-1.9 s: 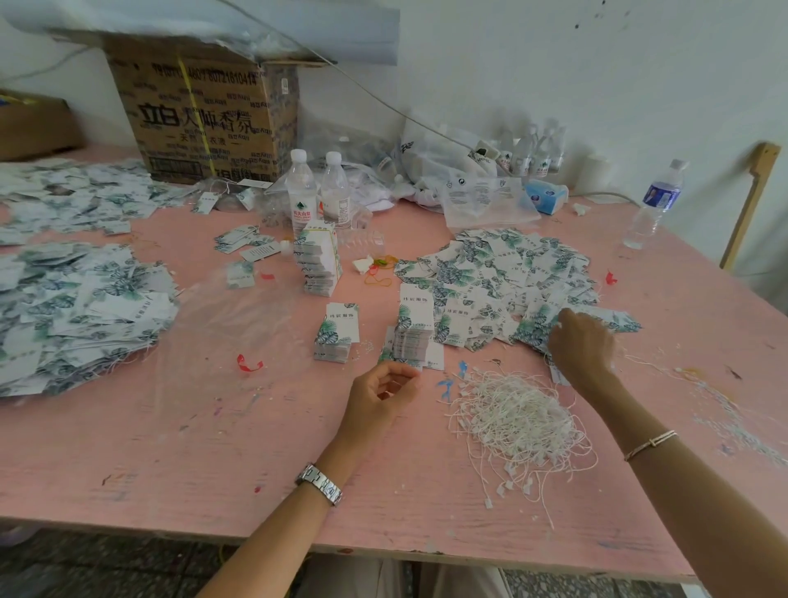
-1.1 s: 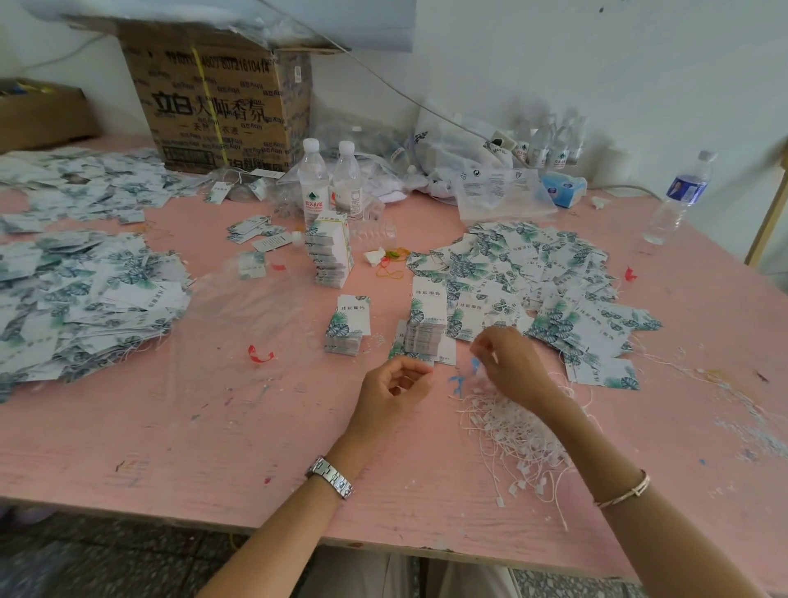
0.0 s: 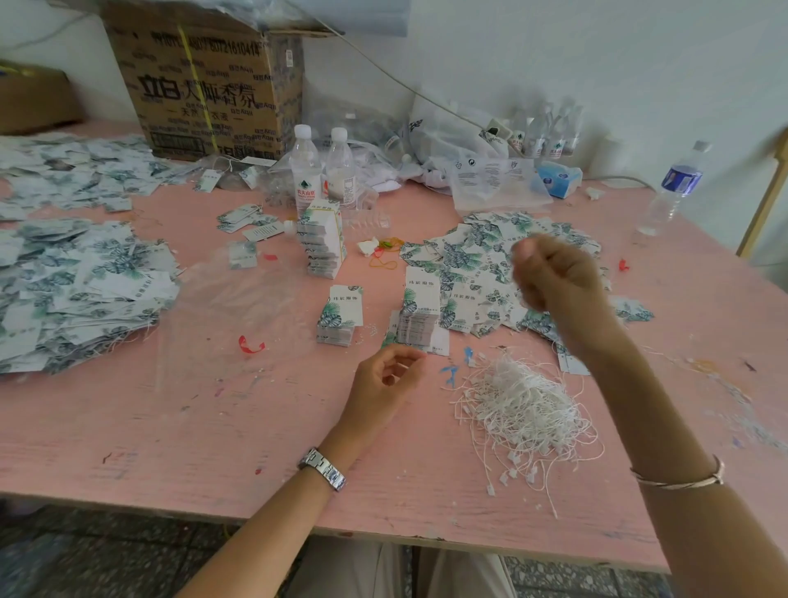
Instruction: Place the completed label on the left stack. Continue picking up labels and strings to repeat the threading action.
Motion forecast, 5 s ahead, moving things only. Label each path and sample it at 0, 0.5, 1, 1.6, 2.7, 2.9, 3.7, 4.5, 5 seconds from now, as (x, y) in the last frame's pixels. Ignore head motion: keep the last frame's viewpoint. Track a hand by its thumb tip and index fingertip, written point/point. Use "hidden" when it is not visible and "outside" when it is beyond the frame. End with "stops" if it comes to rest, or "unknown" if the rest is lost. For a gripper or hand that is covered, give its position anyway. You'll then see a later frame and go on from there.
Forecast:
large leaf-print paper tag: (422, 289) (422, 289) (422, 289) (424, 290) (446, 372) (442, 379) (427, 407) (432, 411) (428, 413)
white tag string: (515, 284) (427, 360) (447, 352) (460, 341) (451, 349) (444, 353) (430, 356) stops
left hand: (425, 363)/(425, 357) (429, 363)/(427, 361) (426, 326)/(422, 303) (405, 316)/(418, 305) (402, 336)/(391, 318) (412, 344)/(408, 337) (424, 358)/(426, 353) (433, 371)/(432, 360) (425, 366)/(425, 363)
right hand: (520, 243)/(514, 273) (429, 355)/(430, 373) (448, 343)/(450, 355) (463, 337)/(467, 349) (457, 349)/(452, 356) (452, 352)/(448, 359) (442, 366)/(435, 367) (441, 369)/(436, 369) (443, 353)/(428, 364)

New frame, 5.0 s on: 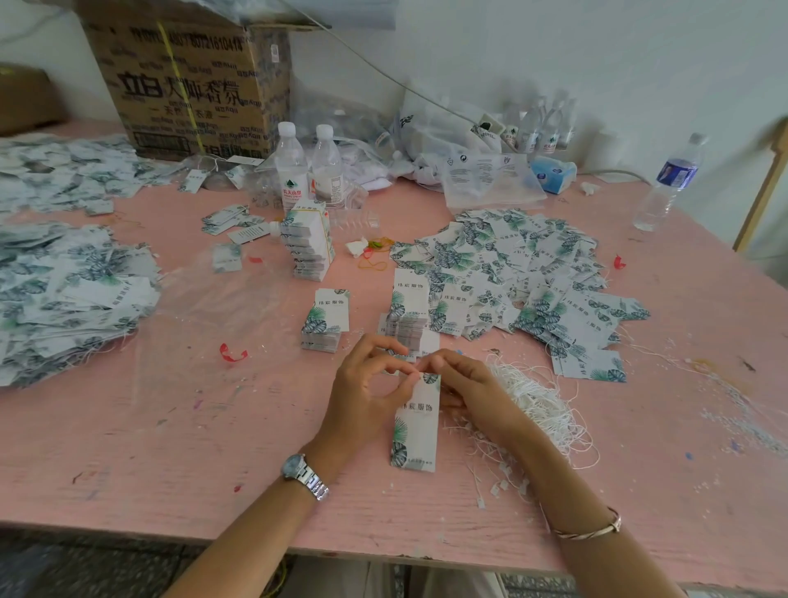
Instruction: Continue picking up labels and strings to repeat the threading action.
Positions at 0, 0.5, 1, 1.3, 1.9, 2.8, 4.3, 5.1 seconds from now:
large leaf-print paper tag: (416, 423) (426, 428) (427, 428) (427, 426) (428, 424) (439, 420) (439, 422) (436, 432)
small leaf-print paper tag: (327, 311) (327, 311) (327, 311) (328, 308) (329, 292) (424, 382) (424, 382) (428, 388)
white tag string: (417, 367) (417, 371) (422, 376) (420, 374) (421, 369) (442, 349) (442, 350) (437, 353)
left hand: (412, 373)/(412, 370) (416, 372)/(412, 367) (331, 307)/(312, 298) (329, 311)/(303, 304) (318, 293)/(319, 307) (410, 388)/(415, 390) (411, 379)/(411, 380) (422, 386)/(414, 382)
right hand: (431, 359)/(416, 371) (422, 372)/(418, 375) (422, 373)/(426, 379) (420, 371)/(423, 379) (420, 366)/(423, 373) (439, 355)/(437, 350) (436, 360)/(434, 355) (435, 366)/(431, 357)

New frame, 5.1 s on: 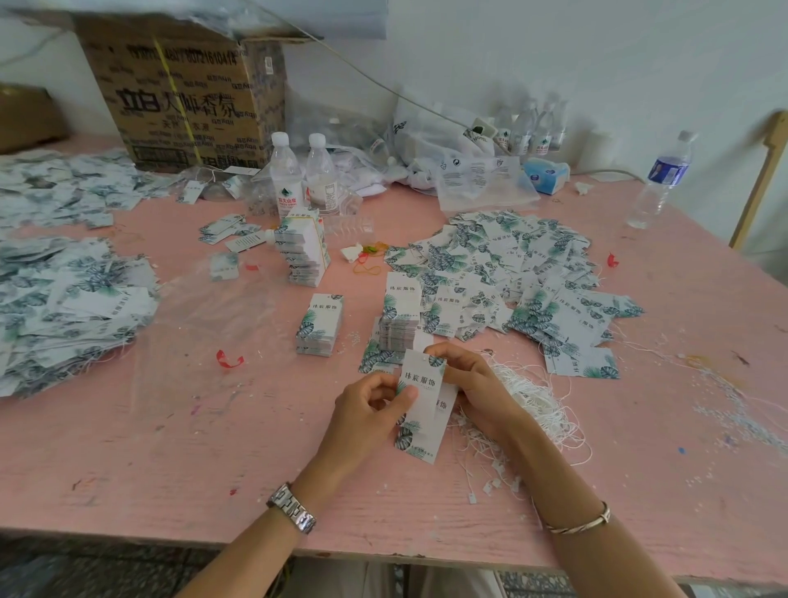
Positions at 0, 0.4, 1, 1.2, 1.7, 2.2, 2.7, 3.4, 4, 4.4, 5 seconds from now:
large leaf-print paper tag: (427, 432) (429, 429) (415, 425) (410, 425) (403, 410) (402, 417) (402, 429) (399, 436) (399, 439) (399, 440) (405, 451)
small leaf-print paper tag: (419, 388) (423, 388) (403, 389) (389, 399) (378, 386) (383, 382) (390, 393) (382, 394) (383, 396) (384, 393) (406, 391)
white tag string: (428, 354) (425, 354) (406, 362) (393, 365) (396, 368) (411, 364) (414, 371) (416, 376) (418, 385) (417, 377) (434, 363)
left hand: (414, 387)/(407, 383) (420, 363)/(413, 346) (392, 364)/(390, 365) (371, 358)/(364, 364) (356, 343)/(350, 351) (382, 350)/(379, 353) (407, 367)/(409, 369) (413, 372)/(414, 371) (418, 384)/(415, 385) (417, 375)/(415, 373) (440, 405)/(411, 348)
right hand: (427, 366)/(422, 358) (431, 374)/(423, 361) (427, 364)/(412, 352) (437, 375)/(424, 361) (439, 360)/(433, 345) (434, 360)/(433, 353) (422, 368)/(420, 360) (418, 370)/(417, 367) (419, 383)/(419, 383) (418, 374)/(416, 373) (441, 357)/(438, 352)

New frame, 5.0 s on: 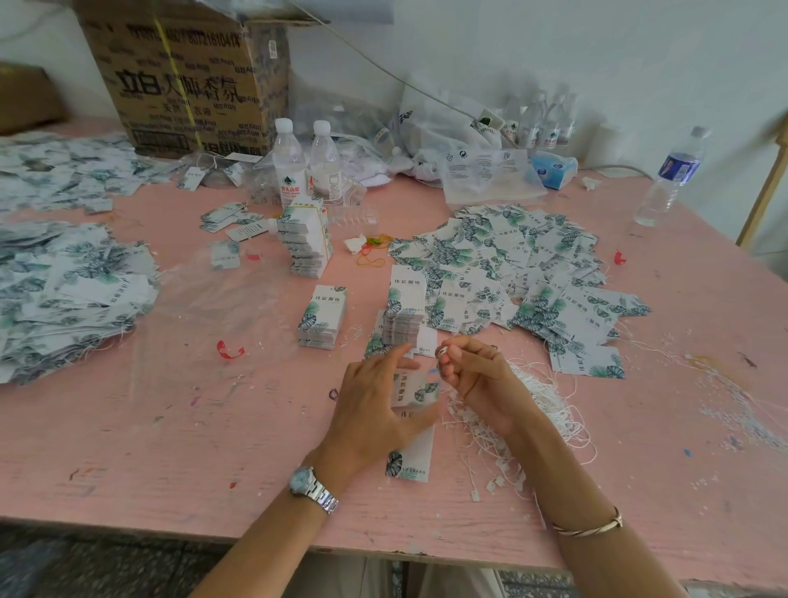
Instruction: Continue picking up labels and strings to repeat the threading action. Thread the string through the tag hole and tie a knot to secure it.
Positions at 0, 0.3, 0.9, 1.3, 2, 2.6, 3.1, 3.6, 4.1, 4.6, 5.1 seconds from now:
large leaf-print paper tag: (412, 451) (410, 443) (408, 426) (414, 408) (557, 296) (573, 317) stops
small leaf-print paper tag: (414, 388) (416, 392) (415, 399) (402, 381) (558, 282) (561, 310) stops
white tag string: (440, 359) (448, 352) (445, 351) (417, 343) (563, 277) hidden hidden hidden hidden hidden hidden
white tag string: hidden hidden hidden hidden hidden hidden (456, 364) (469, 323) (506, 277) (506, 290) (553, 288)
bundle of white strings: (522, 414) (522, 414) (522, 414) (522, 414) (522, 414) (522, 414) (522, 414) (507, 411) (478, 387) (505, 395) (513, 397)
left hand: (445, 402)/(416, 343) (444, 410)/(416, 340) (411, 371)/(422, 350) (387, 351)/(386, 334) (381, 351)/(390, 350) (394, 357)/(403, 355) (398, 356)/(406, 354) (398, 356)/(407, 354) (399, 361)/(408, 358) (529, 370)/(498, 337) (501, 408)/(501, 397)
right hand: (446, 352)/(444, 348) (457, 344)/(451, 337) (462, 337)/(459, 331) (412, 375)/(424, 350) (573, 286)/(566, 281) (480, 326)/(479, 321) (451, 347)/(453, 346) (469, 296)/(468, 302) (508, 233)/(508, 245) (504, 250)/(500, 263) (576, 223)/(574, 230)

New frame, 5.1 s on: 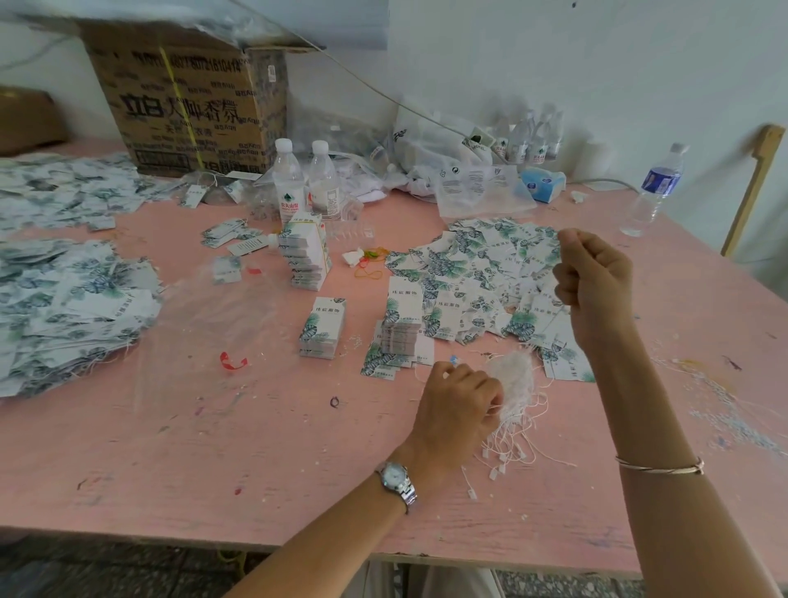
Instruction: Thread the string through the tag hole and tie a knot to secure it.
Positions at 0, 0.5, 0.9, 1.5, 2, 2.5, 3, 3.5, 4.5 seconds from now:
large leaf-print paper tag: (404, 300) (404, 300) (404, 300) (404, 300) (402, 298) (401, 296) (396, 287) (430, 369) (429, 372)
white tag string: (542, 296) (535, 296) (543, 292) (464, 322) (463, 326) (464, 331) (463, 332) (461, 331) (439, 346)
bundle of white strings: (507, 401) (513, 403) (509, 399) (482, 411) stops
left hand: (497, 412)/(496, 402) (532, 359)/(519, 353) (525, 376)/(514, 361) (422, 311)/(412, 300) (404, 298)/(384, 301) (386, 285)/(384, 306) (384, 279)/(381, 305) (417, 362)/(415, 382) (419, 375)/(400, 360)
right hand: (561, 235)/(559, 241) (543, 233)/(538, 242) (557, 236)/(552, 242) (465, 309)/(459, 318) (464, 318)/(460, 323) (467, 325)/(462, 329) (465, 327)/(459, 331) (450, 340)/(437, 345) (438, 351)/(431, 355)

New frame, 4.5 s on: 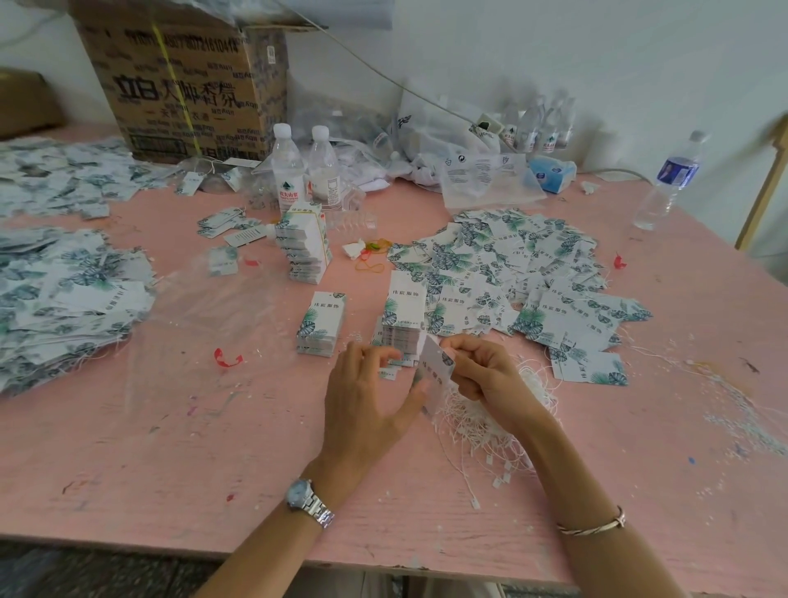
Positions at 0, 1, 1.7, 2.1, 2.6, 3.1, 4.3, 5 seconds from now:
large leaf-print paper tag: (432, 375) (436, 379) (432, 398) (429, 401) (430, 405) (433, 424) (433, 412) (423, 413)
small leaf-print paper tag: (321, 314) (321, 314) (324, 312) (321, 312) (395, 359) (421, 393) (433, 393) (425, 391)
white tag string: (443, 346) (435, 352) (447, 354) (445, 355) (440, 357) (439, 357) (435, 367) (441, 351)
left hand: (422, 378)/(402, 361) (430, 351)/(425, 353) (330, 309)/(303, 306) (313, 297)/(300, 306) (387, 332)/(388, 342) (413, 367)/(411, 373) (421, 371)/(414, 373) (412, 350)/(416, 340)
right hand: (442, 352)/(434, 356) (440, 350)/(432, 353) (445, 354)/(445, 363) (442, 355)/(444, 364) (440, 353)/(439, 362) (438, 360)/(433, 366) (455, 350)/(456, 355) (474, 341)/(457, 328)

